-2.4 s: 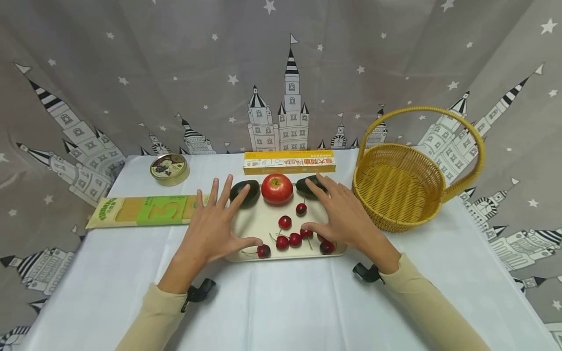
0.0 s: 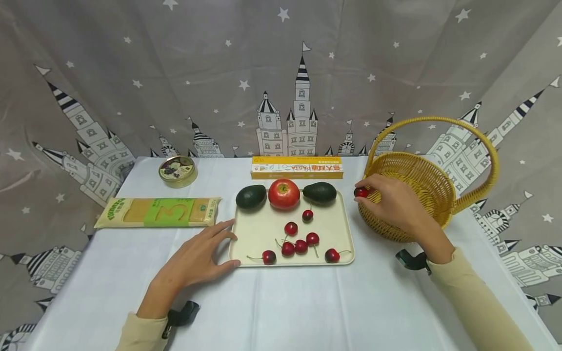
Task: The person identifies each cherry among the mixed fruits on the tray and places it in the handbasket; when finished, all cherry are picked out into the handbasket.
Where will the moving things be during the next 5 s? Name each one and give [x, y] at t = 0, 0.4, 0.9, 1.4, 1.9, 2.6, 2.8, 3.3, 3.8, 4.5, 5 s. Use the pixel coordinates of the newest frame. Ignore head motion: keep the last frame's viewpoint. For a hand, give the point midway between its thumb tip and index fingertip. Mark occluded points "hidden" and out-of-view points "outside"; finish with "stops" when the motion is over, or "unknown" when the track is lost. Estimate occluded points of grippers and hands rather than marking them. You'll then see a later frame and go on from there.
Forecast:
red cherry: [361, 193] [372, 184] [378, 186] [382, 189] stops
right hand: [346, 195] [358, 187] [365, 188] [368, 190] [372, 191] [367, 184] [360, 186] [339, 205] [323, 231] [318, 256] [323, 249]

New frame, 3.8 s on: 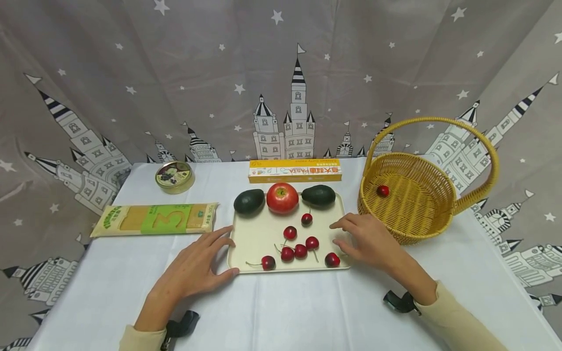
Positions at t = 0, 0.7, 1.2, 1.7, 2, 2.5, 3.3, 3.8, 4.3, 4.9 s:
red cherry: [332, 260] [332, 258] [336, 250] [354, 221] [368, 206] [377, 195] [383, 193] [387, 190] [387, 182] [387, 182]
right hand: [323, 235] [318, 260] [322, 253] [340, 224] [354, 208] [363, 198] [369, 194] [371, 193] [371, 189] [343, 193]

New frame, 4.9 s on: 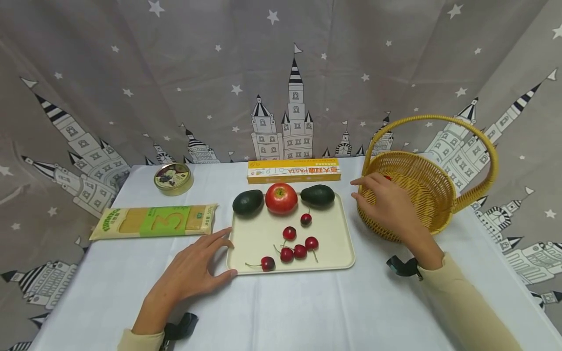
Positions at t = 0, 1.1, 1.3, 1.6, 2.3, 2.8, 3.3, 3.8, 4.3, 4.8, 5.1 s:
red cherry: [306, 219] [306, 220] [306, 221] [306, 225] [314, 212] [337, 202] [358, 197] [377, 190] [381, 192] stops
right hand: [342, 192] [295, 222] [294, 224] [294, 227] [302, 214] [322, 205] [347, 200] [364, 195] stops

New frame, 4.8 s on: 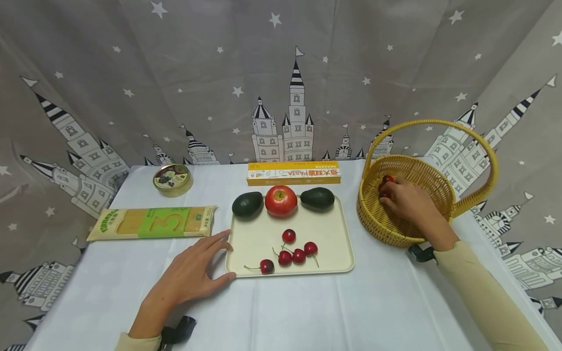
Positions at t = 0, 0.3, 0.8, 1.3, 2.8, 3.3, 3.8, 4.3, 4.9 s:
red cherry: [311, 249] [311, 249] [311, 249] [311, 249] [311, 248] [314, 249] [324, 232] [348, 208] [368, 199]
right hand: [369, 197] [368, 198] [368, 193] [353, 196] [298, 249] [300, 251] [311, 236] [335, 214] [356, 202]

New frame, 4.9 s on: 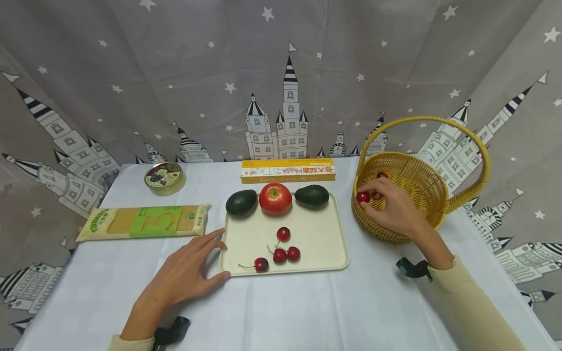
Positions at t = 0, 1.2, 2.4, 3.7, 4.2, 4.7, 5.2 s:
red cherry: [363, 197] [373, 197] [373, 201] stops
right hand: [351, 200] [359, 198] [360, 203] [336, 199] [315, 212] [294, 235] [283, 249]

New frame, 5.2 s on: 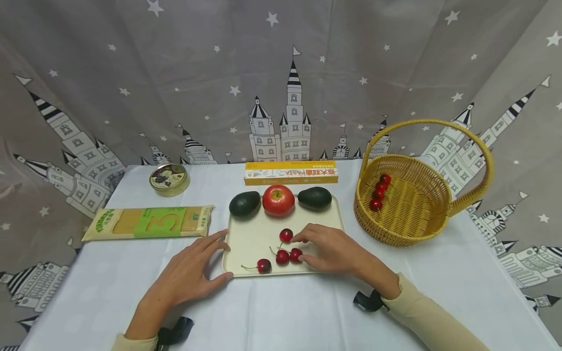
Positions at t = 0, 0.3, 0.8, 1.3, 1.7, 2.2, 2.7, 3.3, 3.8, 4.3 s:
red cherry: [296, 255] [296, 256] [296, 256] [300, 249] [315, 227] [341, 212] [372, 196] [390, 191] [392, 188] [391, 185]
right hand: [286, 250] [284, 254] [283, 258] [286, 252] [302, 232] [329, 216] [360, 197] [378, 193] stops

